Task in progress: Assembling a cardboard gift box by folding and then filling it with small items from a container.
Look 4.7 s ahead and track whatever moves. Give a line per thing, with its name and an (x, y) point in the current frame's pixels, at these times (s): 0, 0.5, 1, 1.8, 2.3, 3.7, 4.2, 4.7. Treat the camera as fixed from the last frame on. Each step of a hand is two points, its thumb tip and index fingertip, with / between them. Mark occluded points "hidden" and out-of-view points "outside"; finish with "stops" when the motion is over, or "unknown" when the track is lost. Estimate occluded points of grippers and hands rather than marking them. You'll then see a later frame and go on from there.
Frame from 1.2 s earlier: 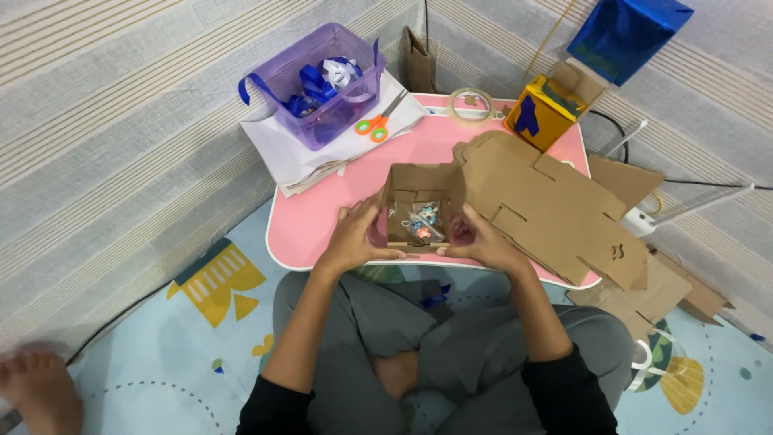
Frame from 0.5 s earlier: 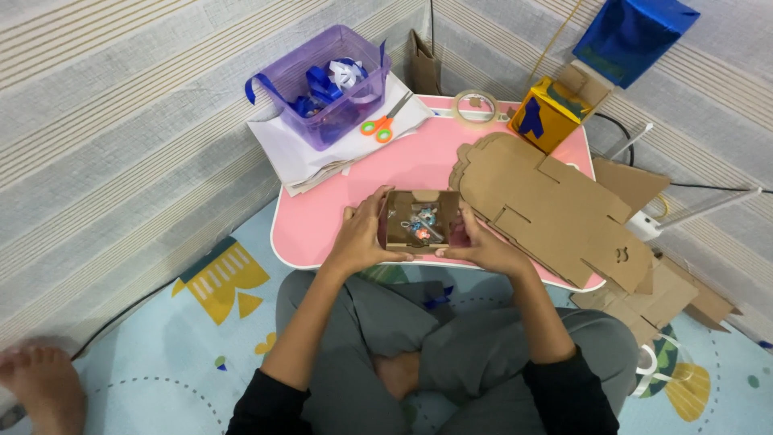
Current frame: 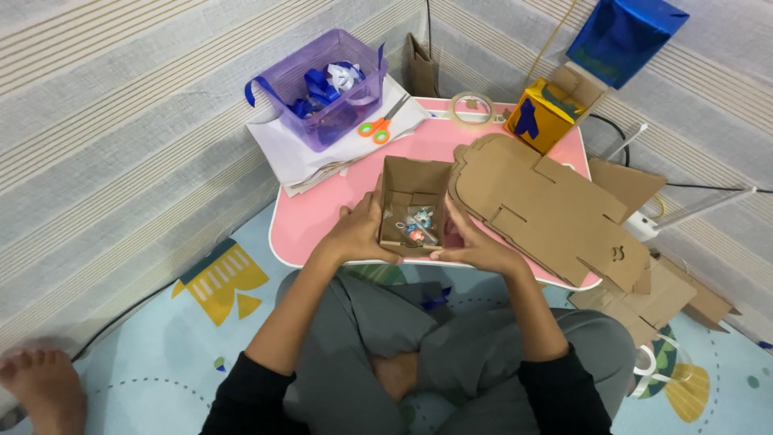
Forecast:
small brown cardboard gift box: (414, 211) (415, 211) (409, 217) (410, 210) (408, 220) (407, 222) (412, 221) (452, 233)
left hand: (402, 263)/(382, 186) (402, 250)/(385, 191) (369, 204)/(374, 177) (386, 186)/(381, 157) (375, 233)/(392, 214) (405, 257)/(411, 234) (389, 228)/(376, 209) (445, 258)/(409, 221)
right hand: (439, 262)/(442, 197) (437, 261)/(442, 194) (434, 263)/(438, 203) (429, 262)/(441, 196) (428, 260)/(437, 200) (423, 261)/(421, 215) (426, 262)/(424, 212) (463, 260)/(495, 207)

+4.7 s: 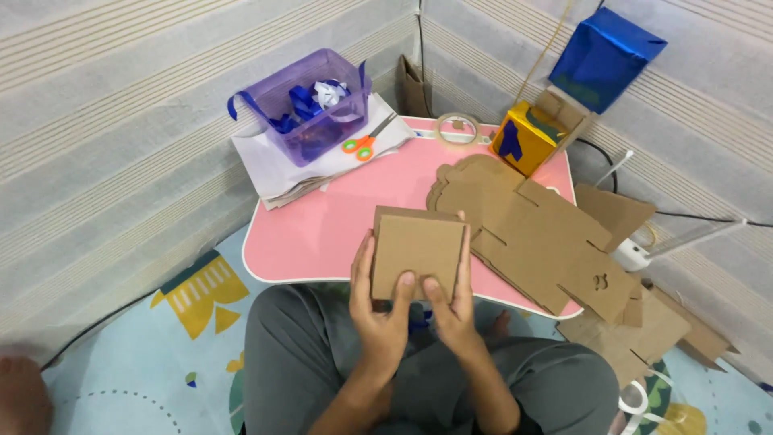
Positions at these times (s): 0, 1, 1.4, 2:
small brown cardboard gift box: (418, 254) (420, 259) (429, 249) (396, 247)
left hand: (408, 280)/(374, 239) (381, 267)/(373, 228) (406, 275)/(385, 235) (361, 259)/(352, 232)
right hand: (429, 282)/(463, 229) (453, 270)/(473, 229) (463, 271)/(489, 236) (420, 285)/(441, 230)

